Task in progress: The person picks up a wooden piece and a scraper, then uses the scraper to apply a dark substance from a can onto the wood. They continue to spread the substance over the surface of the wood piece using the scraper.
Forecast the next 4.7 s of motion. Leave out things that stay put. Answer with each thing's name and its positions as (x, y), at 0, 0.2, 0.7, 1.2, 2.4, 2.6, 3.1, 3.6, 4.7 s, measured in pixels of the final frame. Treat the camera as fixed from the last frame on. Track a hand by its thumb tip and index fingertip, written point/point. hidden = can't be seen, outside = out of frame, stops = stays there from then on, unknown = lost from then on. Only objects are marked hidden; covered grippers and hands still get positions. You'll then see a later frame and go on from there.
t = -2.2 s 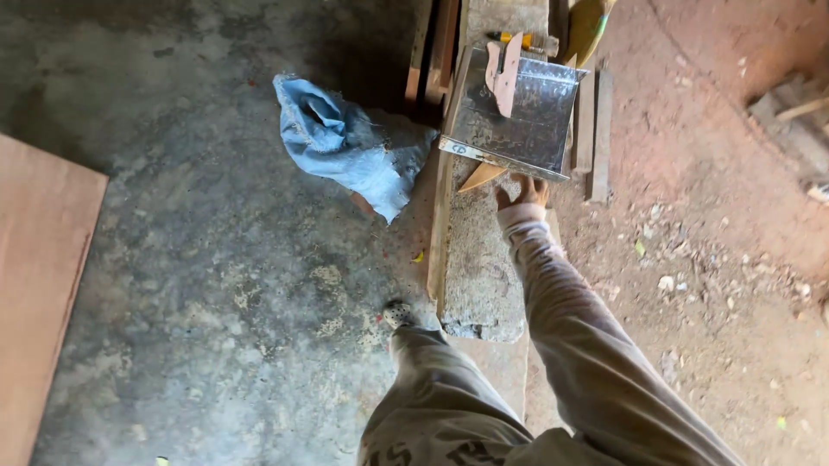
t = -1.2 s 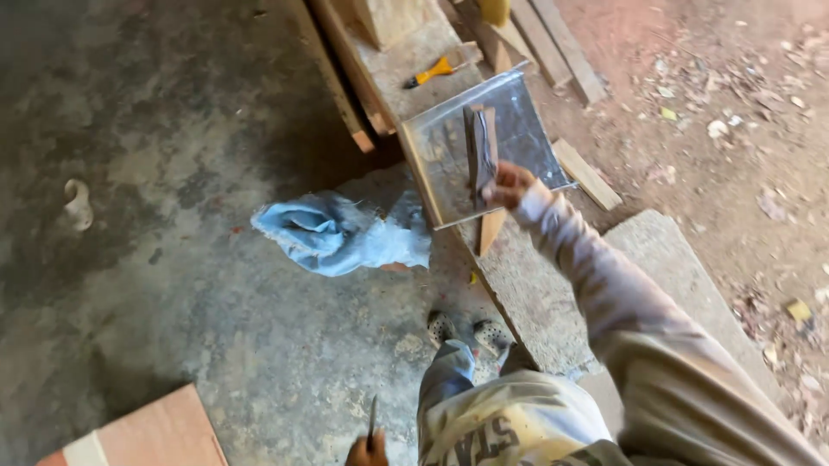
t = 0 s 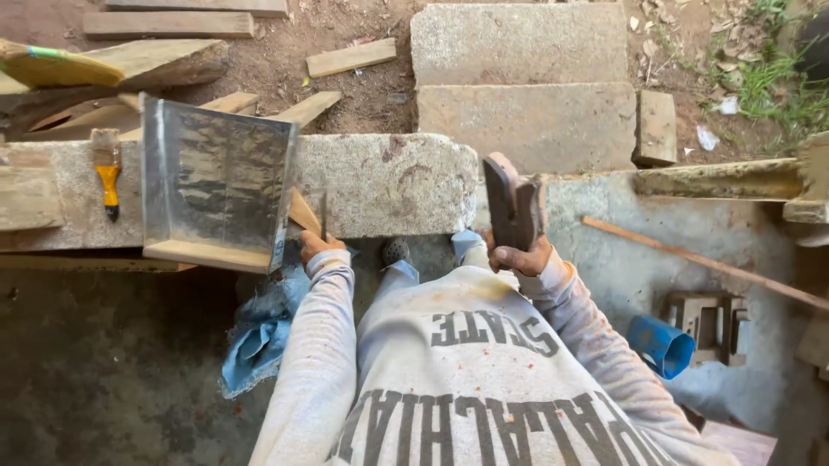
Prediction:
sanding block with light wooden handle: (513, 207) (514, 222) (515, 211) (516, 204) (811, 323) (813, 302) (751, 296) (782, 283) (758, 350)
long pointed wooden piece: (302, 211) (314, 216) (308, 229) (397, 161) (719, 187) (754, 166) (768, 169) (734, 160) (695, 145)
knife-like metal scraper: (324, 220) (341, 232) (343, 222) hidden (615, 246) (654, 215) (673, 203) (658, 196) hidden
left hand: (328, 237)/(318, 241) (338, 246)/(325, 245) (351, 245)/(320, 240) (399, 257)/(386, 244) (615, 265)/(620, 254) (649, 241)/(653, 232) (670, 224)/(671, 217) (657, 213)/(652, 213) (612, 207)/(612, 203)

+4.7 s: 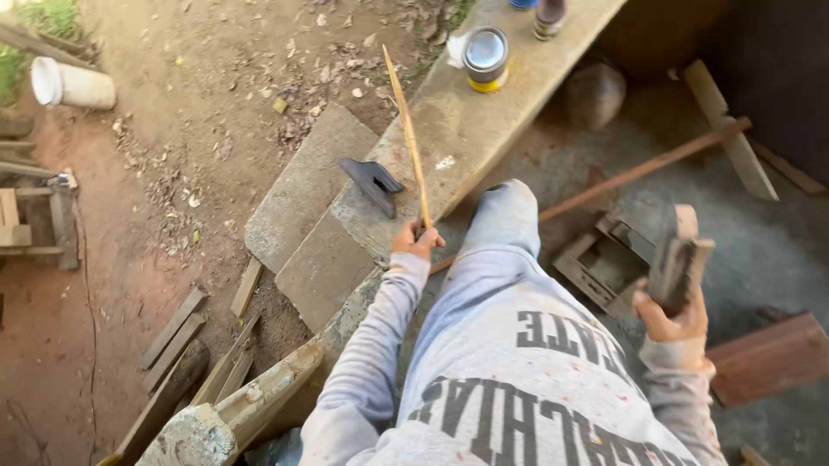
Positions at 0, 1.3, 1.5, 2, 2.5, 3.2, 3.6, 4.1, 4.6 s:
sanding block with light wooden handle: (677, 261) (603, 98) (575, 89) (640, 89) (610, 70) (552, 32) stops
long pointed wooden piece: (409, 136) (370, 163) (365, 176) (392, 168) stops
knife-like metal scraper: hidden (442, 239) (452, 243) (417, 261) (376, 282) (402, 229) (418, 195) (430, 185) (438, 188)
dark sanding block with handle: (372, 184) (372, 184) (372, 184) (355, 256) (362, 245) (377, 240) (360, 213) stops
small yellow can: (486, 61) (486, 61) (486, 61) (486, 61) (486, 61) (486, 61) (486, 61) (486, 61) (462, 165)
round metal can lid: (484, 49) (484, 49) (484, 49) (484, 49) (484, 49) (484, 49) (484, 49) (484, 49) (464, 165)
left hand: (429, 234)/(429, 228) (451, 241)/(435, 257) (458, 248)/(447, 262) (399, 259)/(368, 277) (387, 271)/(381, 257) (393, 260)/(377, 266) (416, 209)/(412, 191) (432, 203)/(426, 180) (442, 195)/(434, 176)
right hand: (642, 300)/(661, 274) (590, 126)/(610, 114) (569, 119)/(589, 94) (629, 96)/(636, 97) (510, 233)/(505, 220) (491, 182)/(502, 150) (472, 176)/(478, 127) (454, 193)/(434, 139) (451, 187)/(430, 149)

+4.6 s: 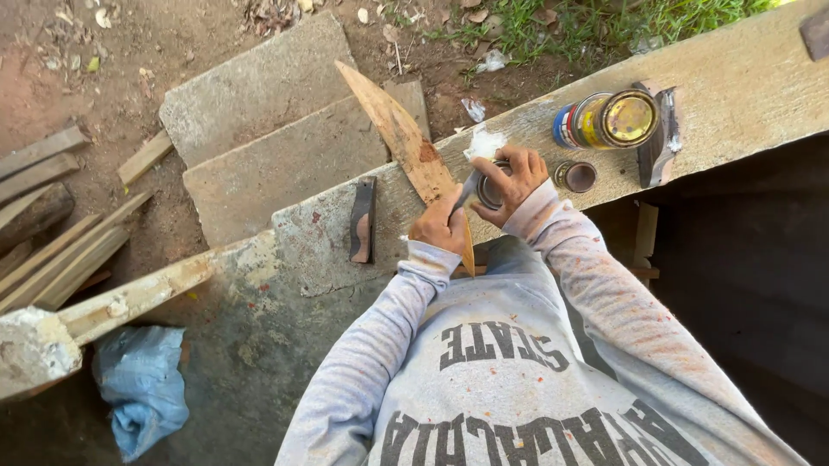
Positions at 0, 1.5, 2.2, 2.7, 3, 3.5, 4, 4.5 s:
knife-like metal scraper: (460, 201) hidden (446, 181) (435, 188) (448, 173) (411, 199) (456, 200) (454, 205)
small yellow can: (494, 188) (492, 165) (502, 174) (502, 174) (515, 175) (497, 170) (501, 172) (510, 168)
round metal can lid: (494, 186) (519, 195) (536, 208) (532, 206) (538, 204) (547, 199) stops
left hand: (460, 210)/(462, 186) (494, 183)/(488, 188) (451, 186)/(452, 181) (444, 205)/(446, 185) (499, 181)/(492, 174) (461, 202)/(464, 194) (453, 207)/(446, 193) (441, 216)/(433, 202)
right hand: (472, 205)/(475, 157) (503, 187)/(511, 174) (512, 197)/(532, 182) (490, 219)/(533, 177) (480, 182)/(529, 148) (472, 183)/(490, 155) (472, 179)/(504, 151) (470, 191)/(522, 143)

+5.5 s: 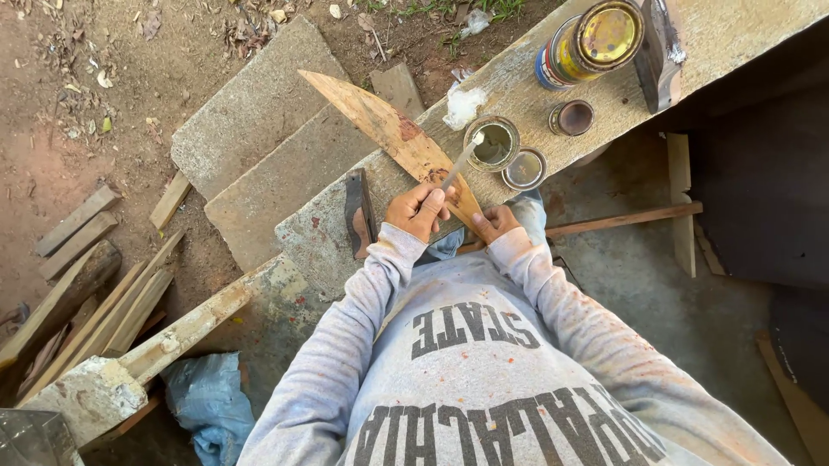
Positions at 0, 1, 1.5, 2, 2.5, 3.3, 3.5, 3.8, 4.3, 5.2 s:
long pointed wooden piece: (404, 145) (423, 136) (426, 141) (429, 139) (433, 139) (451, 136) (450, 136) (438, 128) stops
knife-like metal scraper: (451, 177) (436, 224) (435, 227) (446, 223) (444, 229) (354, 235) (350, 238) (346, 236) (357, 225) (348, 225)
dark sanding block with handle: (359, 214) (359, 214) (359, 214) (359, 214) (359, 214) (367, 210) (362, 209) (353, 213) (371, 213) (382, 208)
left hand: (443, 193)/(450, 193) (427, 238)/(435, 217) (420, 246)/(430, 226) (439, 234)/(440, 245) (437, 244)/(436, 226) (371, 229)/(371, 230) (365, 229)/(366, 232) (358, 212)/(365, 231) (366, 209)/(371, 227) (362, 211)/(368, 223)
right hand: (471, 215)/(480, 215) (491, 213)/(490, 227) (494, 216)/(491, 229) (495, 216)/(492, 233) (499, 215)/(496, 234) (510, 220)/(523, 216) (515, 229)/(533, 208) (482, 239)/(496, 221) (425, 201)/(414, 188) (408, 248)/(410, 200)

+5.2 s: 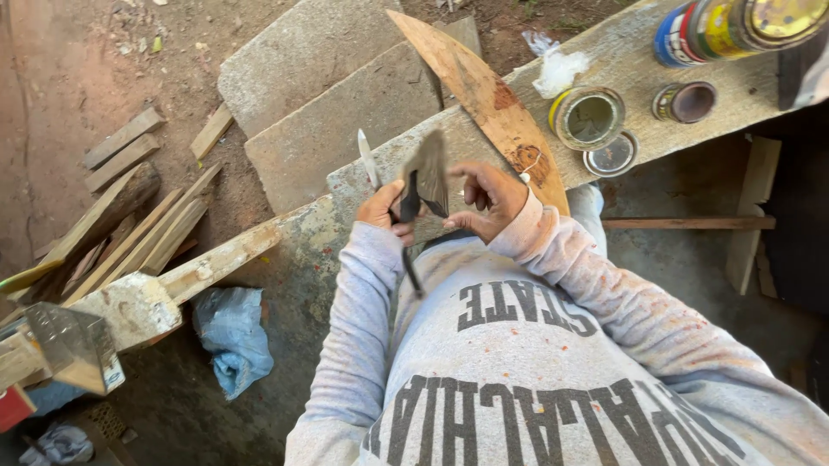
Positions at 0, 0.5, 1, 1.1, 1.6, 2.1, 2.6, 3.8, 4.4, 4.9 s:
knife-like metal scraper: (382, 194) (415, 186) (459, 155) (470, 141) hidden hidden hidden (512, 151) (513, 140) (530, 136)
dark sanding block with handle: (424, 181) (416, 166) (426, 155) stops
small yellow can: (587, 116) (587, 116) (576, 105) (574, 104) (574, 110) (570, 112) (574, 115) (571, 115) (596, 97) (595, 93)
left hand: (397, 182)/(402, 195) (430, 192)/(388, 179) (511, 129)/(516, 126) (536, 118)/(533, 111) (536, 137)/(532, 127) (532, 142)/(527, 137) (551, 129)/(542, 127) (511, 155)/(499, 141) (507, 162)/(498, 145) (510, 151)/(511, 149)
right hand: (443, 225)/(451, 176) (544, 162)/(613, 108) (546, 122)/(578, 79) (546, 120)/(577, 77) (549, 126)/(571, 80) (544, 127)/(563, 84) (544, 125)/(564, 87) (546, 124)/(574, 91) (547, 138)/(613, 69) (552, 190)/(592, 165)

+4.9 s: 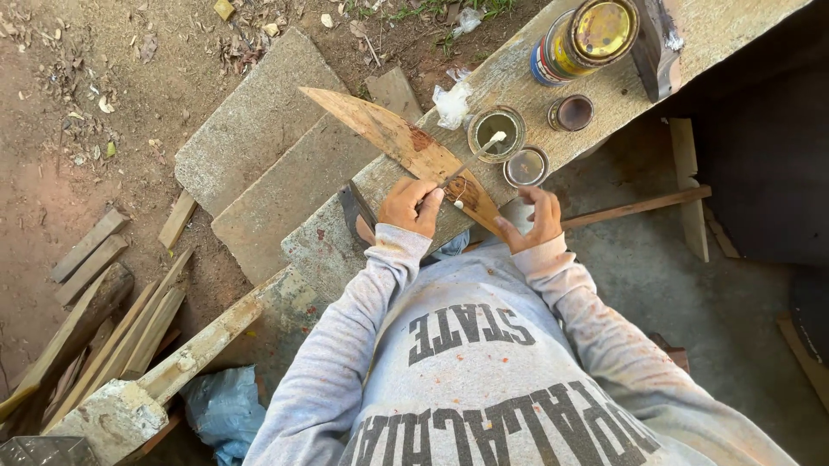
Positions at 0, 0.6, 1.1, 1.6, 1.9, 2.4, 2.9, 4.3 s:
long pointed wooden piece: (412, 150) (412, 150) (412, 150) (412, 153) (410, 151) (411, 152) (414, 153) (422, 133)
knife-like metal scraper: (453, 175) (452, 180) (449, 179) (446, 173) (450, 171) (455, 172) (461, 176) (439, 215)
left hand: (438, 191)/(440, 189) (447, 201)/(445, 178) (445, 203)/(439, 185) (440, 196)/(437, 183) (439, 195)/(444, 182) (446, 193)/(450, 184) (450, 192)/(454, 188) (434, 234)/(442, 212)
right hand: (491, 216)/(522, 187) (489, 168)/(522, 131) (483, 219)/(499, 199) (483, 223)/(490, 216) (481, 217)/(481, 220) (483, 217)/(482, 218) (484, 216)/(484, 222) (488, 211)/(485, 227)

